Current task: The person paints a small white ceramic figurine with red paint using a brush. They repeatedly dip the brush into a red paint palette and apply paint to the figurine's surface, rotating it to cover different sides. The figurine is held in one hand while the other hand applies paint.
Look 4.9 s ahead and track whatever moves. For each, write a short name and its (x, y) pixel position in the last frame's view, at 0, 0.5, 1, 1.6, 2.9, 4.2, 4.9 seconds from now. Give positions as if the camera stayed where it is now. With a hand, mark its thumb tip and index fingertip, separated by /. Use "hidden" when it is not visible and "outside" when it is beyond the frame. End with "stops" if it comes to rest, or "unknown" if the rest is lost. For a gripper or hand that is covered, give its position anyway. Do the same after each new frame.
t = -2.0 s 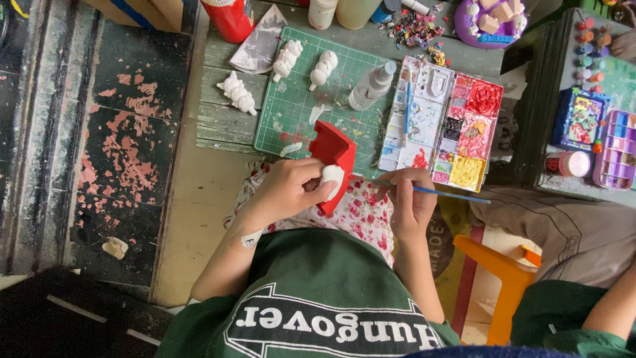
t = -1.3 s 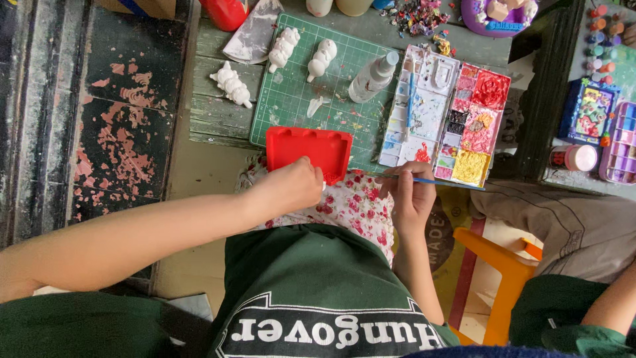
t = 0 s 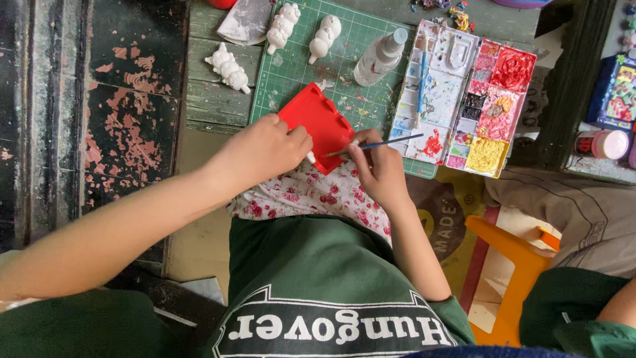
red and white ceramic figurine: (315, 126) (318, 128) (313, 120) (321, 151) (301, 120) (305, 115) (304, 110)
long blue-handled paintbrush: (373, 145) (422, 140) (424, 148) (423, 175) (415, 160) (410, 179) (412, 186)
left hand: (284, 146)/(288, 141) (313, 141)/(286, 153) (294, 124)/(277, 129) (292, 146)/(279, 151) (278, 123)/(271, 133) (281, 121)/(279, 136) (279, 120)/(281, 136)
right hand: (356, 143)/(357, 142) (409, 132)/(406, 134) (411, 140)/(410, 142) (408, 162)/(420, 163) (422, 156)/(415, 153) (430, 179)/(413, 170) (428, 189)/(409, 177)

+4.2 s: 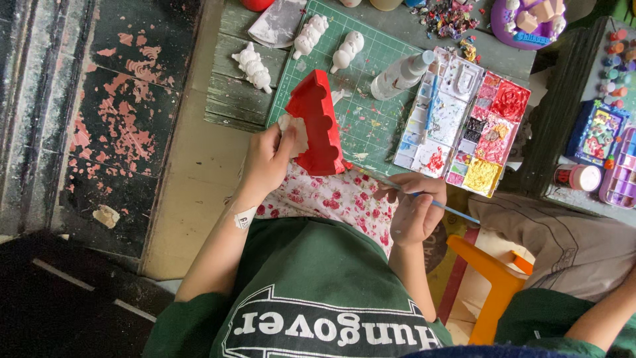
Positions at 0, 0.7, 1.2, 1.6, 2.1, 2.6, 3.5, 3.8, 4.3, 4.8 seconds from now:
red and white ceramic figurine: (316, 125) (315, 120) (313, 122) (316, 122) (329, 144) (320, 137) (304, 134) (312, 146) (304, 142) (302, 148)
long blue-handled paintbrush: (412, 195) (414, 202) (409, 201) (402, 203) (397, 153) (405, 157) (453, 193) (466, 199) (468, 202) (450, 190)
left hand: (292, 128)/(288, 142) (291, 127)/(290, 142) (291, 129)/(291, 148) (296, 131)/(305, 146) (321, 159)/(330, 158) (318, 156)/(332, 143) (299, 161)/(310, 132) (309, 169)/(317, 146) (297, 176)/(309, 143) (304, 154)/(315, 150)
right hand: (431, 197)/(415, 188) (430, 206)/(412, 193) (425, 209)/(407, 193) (415, 212)/(398, 195) (420, 143)/(400, 149) (423, 157)/(405, 155) (467, 190)/(445, 185) (475, 195)/(464, 191) (475, 195)/(463, 192) (459, 187)/(456, 188)

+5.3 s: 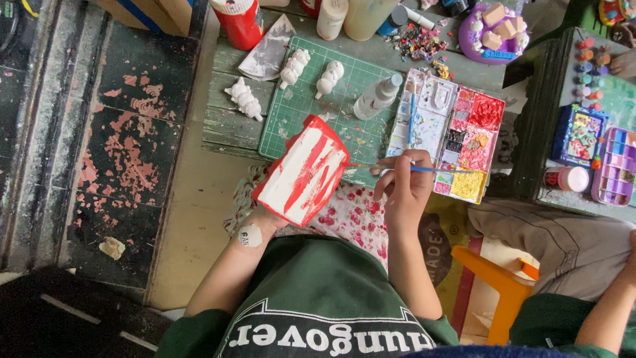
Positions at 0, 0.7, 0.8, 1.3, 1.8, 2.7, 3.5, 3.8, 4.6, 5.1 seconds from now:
red and white ceramic figurine: (302, 171) (303, 165) (301, 164) (304, 163) (306, 165) (302, 159) (320, 176) (302, 169) (296, 159) (305, 153)
long blue-handled paintbrush: (409, 168) (398, 169) (413, 165) (385, 183) (412, 170) (386, 213) (418, 181) (518, 162) (524, 162) (363, 194)
left hand: (293, 168)/(310, 156) (301, 167)/(319, 159) (300, 166)/(317, 159) (306, 165)/(321, 155) (312, 167)/(323, 159) (308, 172)/(318, 158) (310, 184)/(327, 173) (300, 180)/(312, 160) (302, 177)/(313, 171) (314, 170)/(324, 165)
right hand: (403, 161)/(399, 162) (397, 160)/(391, 165) (410, 156)/(403, 162) (391, 166)/(387, 173) (404, 166)/(404, 166) (375, 203)/(368, 201) (421, 175)/(418, 170) (516, 144)/(517, 149) (523, 147)/(512, 150) (368, 184)/(361, 188)

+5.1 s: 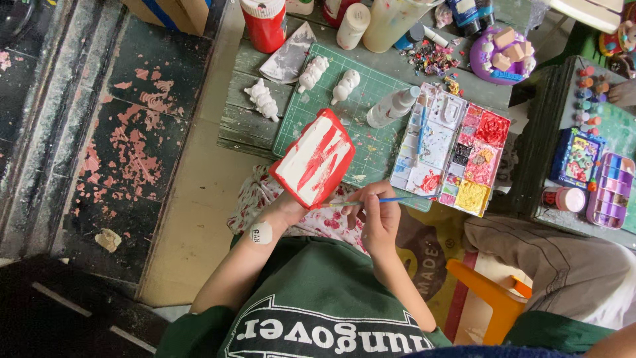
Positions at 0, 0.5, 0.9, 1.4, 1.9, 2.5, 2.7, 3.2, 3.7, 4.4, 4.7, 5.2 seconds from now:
red and white ceramic figurine: (313, 159) (317, 157) (321, 158) (321, 158) (322, 162) (322, 167) (321, 168) (319, 170) (322, 172) (328, 175) (325, 173) (325, 167)
long blue-handled paintbrush: (370, 202) (397, 201) (397, 214) (398, 195) (403, 184) (406, 197) (401, 216) (412, 201) (404, 214) (415, 187) (412, 177) (394, 193)
right hand: (375, 193)/(368, 197) (387, 198)/(380, 198) (386, 203)/(382, 204) (398, 189)/(388, 189) (401, 179)/(391, 180) (399, 185)/(394, 182) (393, 202)/(385, 198) (403, 192)/(395, 187) (396, 199)/(389, 194) (410, 177)/(400, 175) (412, 172)/(399, 172) (393, 189)/(380, 191)

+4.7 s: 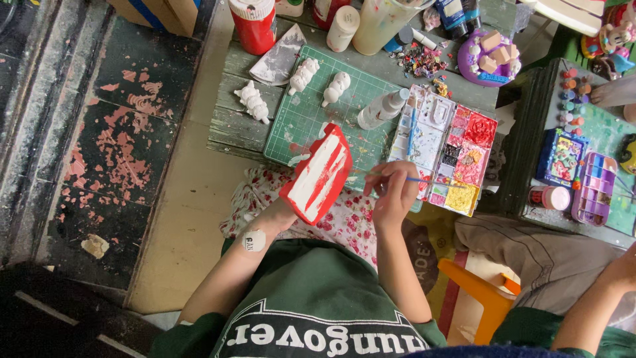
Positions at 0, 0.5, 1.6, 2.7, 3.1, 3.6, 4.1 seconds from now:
red and white ceramic figurine: (317, 175) (316, 168) (292, 168) (308, 160) (311, 162) stops
long blue-handled paintbrush: (402, 178) (385, 194) (517, 207) (398, 196) (381, 199) (391, 218) (379, 224)
left hand: (314, 182)/(327, 172) (316, 179)/(327, 169) (296, 180)/(303, 165) (315, 174)/(322, 165) stops
right hand: (402, 173)/(390, 174) (384, 190)/(371, 192) (509, 184)/(505, 184) (389, 195)/(392, 193) (363, 196)/(364, 195) (368, 209)/(369, 206) (360, 203)/(359, 204)

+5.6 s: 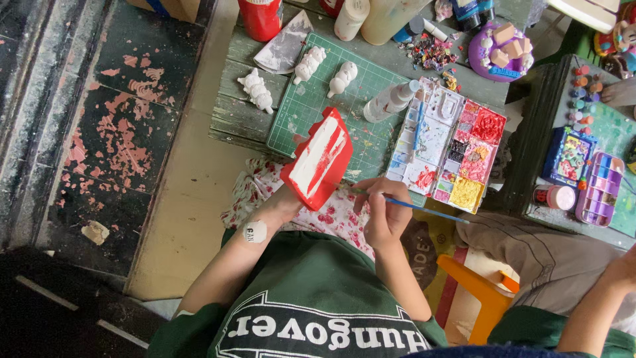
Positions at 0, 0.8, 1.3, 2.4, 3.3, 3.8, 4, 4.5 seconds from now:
red and white ceramic figurine: (318, 159) (318, 159) (322, 164) (325, 167) (294, 163) (312, 148) (314, 149) (321, 152)
long blue-handled paintbrush: (399, 203) (404, 186) (405, 194) (405, 200) (539, 149) (452, 186) (387, 181) (388, 168)
left hand: (319, 172)/(331, 164) (320, 171)/(329, 158) (317, 167)/(332, 161) (323, 175)/(335, 166) (293, 175)/(304, 163) (326, 169)/(328, 171) (317, 164)/(325, 163) (325, 167)/(335, 167)
right hand: (373, 193)/(371, 190) (384, 176)/(380, 174) (382, 179)/(377, 179) (389, 181)/(384, 180) (519, 137)/(521, 143) (445, 179)/(435, 180) (369, 179)/(365, 179) (355, 169)/(353, 172)

